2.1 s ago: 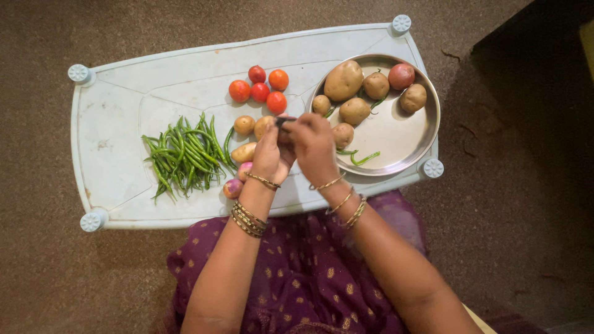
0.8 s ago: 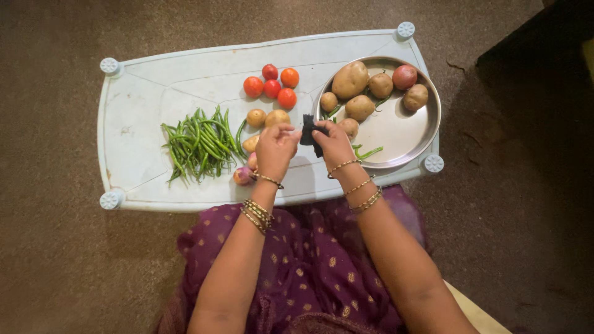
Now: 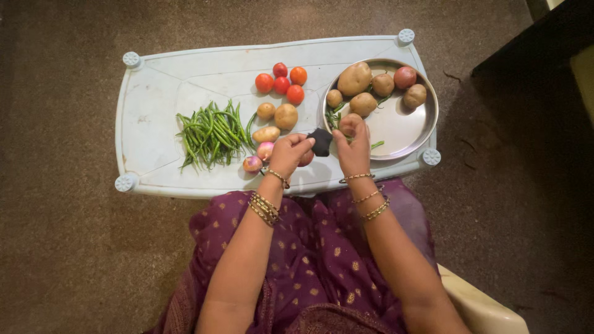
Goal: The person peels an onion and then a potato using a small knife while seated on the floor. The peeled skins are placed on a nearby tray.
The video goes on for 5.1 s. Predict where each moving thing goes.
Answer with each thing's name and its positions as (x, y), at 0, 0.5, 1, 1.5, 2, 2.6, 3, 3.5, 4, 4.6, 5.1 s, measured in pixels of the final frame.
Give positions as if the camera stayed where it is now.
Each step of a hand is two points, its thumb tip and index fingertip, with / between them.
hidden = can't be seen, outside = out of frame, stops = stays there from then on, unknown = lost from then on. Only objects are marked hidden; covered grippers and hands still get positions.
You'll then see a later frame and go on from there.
red onion: (304, 157) (306, 155) (306, 125) (303, 133) (302, 132) (299, 128) (297, 120) (301, 126) (301, 127) (302, 128) (295, 127)
small black cloth: (320, 142) (316, 136) (333, 118) (306, 123) (306, 120) (304, 120) (303, 119) (316, 122) (294, 120) (311, 116) (298, 120)
left hand: (312, 140)/(313, 144) (310, 138)/(314, 136) (303, 122)/(304, 115) (297, 118)/(304, 112) (290, 113)/(303, 114) (291, 114)/(295, 111) (285, 111)/(292, 116) (290, 118)/(298, 114) (274, 110)/(297, 113) (292, 116)/(299, 114) (278, 110)/(296, 114)
right hand: (335, 133)/(344, 123) (319, 140)/(314, 128) (335, 117)/(335, 107) (311, 127)/(307, 118) (310, 122)/(308, 116) (307, 124)/(305, 116) (306, 127)/(306, 119) (317, 120)/(317, 115) (298, 130)/(293, 121) (314, 120)/(313, 114) (303, 124)/(302, 116)

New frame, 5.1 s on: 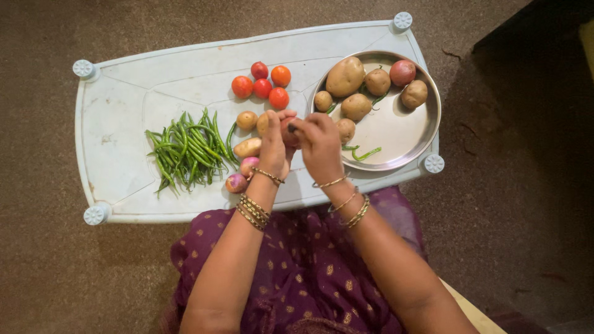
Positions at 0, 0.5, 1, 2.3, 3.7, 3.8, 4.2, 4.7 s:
small black cloth: (292, 128) (298, 123) (302, 124) (305, 119) (282, 138) (281, 142) (313, 128) (282, 133)
left hand: (268, 114)/(290, 115) (279, 115)/(286, 117) (276, 116)/(284, 117) (283, 118)/(291, 115) (267, 116)/(280, 118) (266, 116)/(282, 119) (288, 125)/(301, 127) (256, 116)/(290, 117)
right hand: (298, 132)/(296, 123) (303, 128)/(303, 120) (305, 129)/(305, 123) (309, 126)/(306, 117) (284, 150)/(282, 145) (288, 147)/(285, 143) (315, 122)/(311, 117) (285, 149)/(278, 138)

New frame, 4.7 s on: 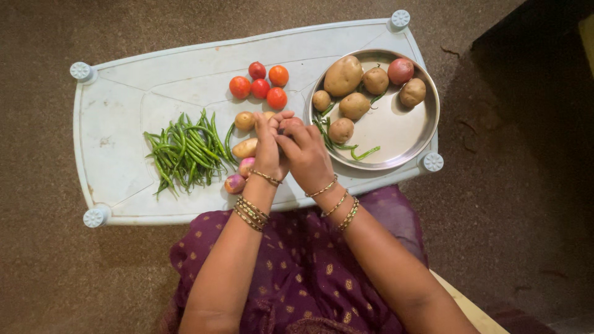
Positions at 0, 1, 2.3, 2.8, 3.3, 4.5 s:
small black cloth: (280, 132) (281, 130) (290, 127) (294, 123) (294, 121) (309, 125)
left hand: (254, 115)/(289, 115) (263, 113)/(275, 114) (259, 115)/(294, 114) (256, 117)/(291, 116) (255, 114)/(291, 115) (278, 115)/(296, 121)
right hand: (284, 147)/(276, 136) (286, 141)/(283, 136) (296, 131)/(293, 123) (301, 130)/(297, 120) (302, 127)/(297, 117) (311, 122)/(308, 114)

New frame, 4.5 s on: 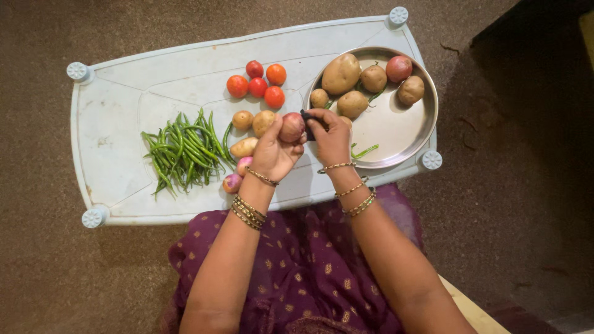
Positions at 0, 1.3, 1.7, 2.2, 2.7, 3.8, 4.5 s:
small black cloth: (307, 124) (283, 127) (300, 118) (277, 131) (304, 118) (294, 120) (306, 126)
left hand: (276, 115)/(294, 121) (257, 115)/(291, 115) (266, 116)/(289, 117) (255, 116)/(280, 116) (289, 123)/(290, 119) (274, 113)/(281, 119) (278, 117)/(285, 115)
right hand: (309, 121)/(307, 114) (286, 145)/(278, 131) (307, 120)/(301, 115) (280, 149)/(271, 133) (310, 117)/(302, 115) (298, 126)/(297, 118) (308, 120)/(307, 113)

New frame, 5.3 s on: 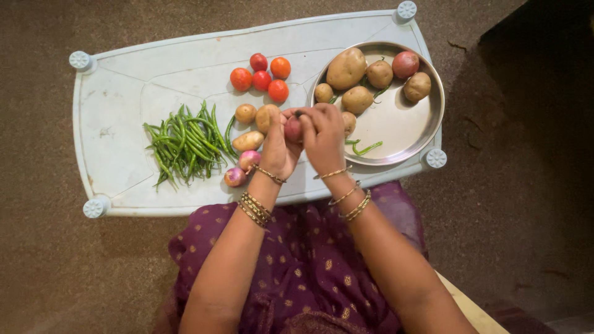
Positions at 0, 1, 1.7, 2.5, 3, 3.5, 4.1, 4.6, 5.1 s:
red onion: (294, 128) hidden hidden (257, 171) stops
small black cloth: (299, 114) (344, 140) (347, 141) (335, 134) (345, 116) (415, 80) (368, 102) (324, 122) (325, 105)
round brown potato: (417, 86) (417, 86) (417, 86) (417, 86) (417, 86) (431, 77) (370, 103) (307, 129) (297, 119)
left hand: (269, 111)/(299, 113) (298, 149)/(299, 149) (292, 152)/(291, 151) outside outside outside (362, 319)/(377, 302) (296, 112)/(312, 107) (298, 108)/(305, 105)
right hand: (305, 119)/(302, 112) (347, 134)/(346, 130) (350, 135)/(347, 130) (340, 127)/(338, 121) (352, 110)/(353, 101) (419, 80)/(415, 71) (394, 89)/(400, 76) (317, 128)/(313, 107) (329, 110)/(325, 100)

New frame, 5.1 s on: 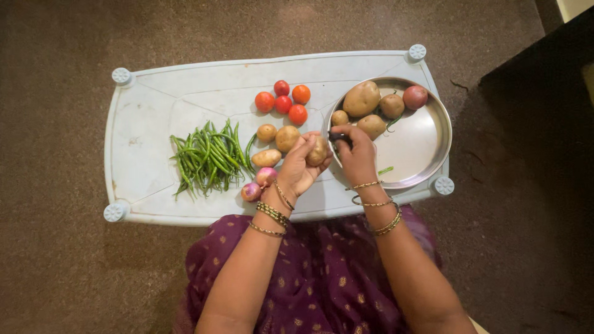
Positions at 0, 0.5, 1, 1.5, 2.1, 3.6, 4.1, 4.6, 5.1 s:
small black cloth: (337, 137) (306, 147) (302, 150) (324, 132) (317, 138) (308, 144) (330, 132) (309, 143) (320, 134)
round brown potato: (316, 150) (309, 142) (307, 140) (318, 150) (307, 144) (309, 133) (329, 148) (312, 134) (322, 146)
left hand: (310, 138)/(317, 135) (295, 134)/(307, 129) (288, 133)/(303, 128) (308, 140)/(313, 134) (289, 133)/(299, 128) (294, 128)/(304, 120) (320, 138)/(326, 133) (293, 129)/(306, 126) (307, 133)/(318, 130)
right hand: (340, 142)/(337, 132) (314, 153)/(310, 145) (305, 158)/(300, 151) (329, 137)/(328, 131) (319, 147)/(316, 134) (312, 156)/(307, 148) (335, 136)/(333, 130) (314, 153)/(312, 146) (325, 142)/(323, 135)

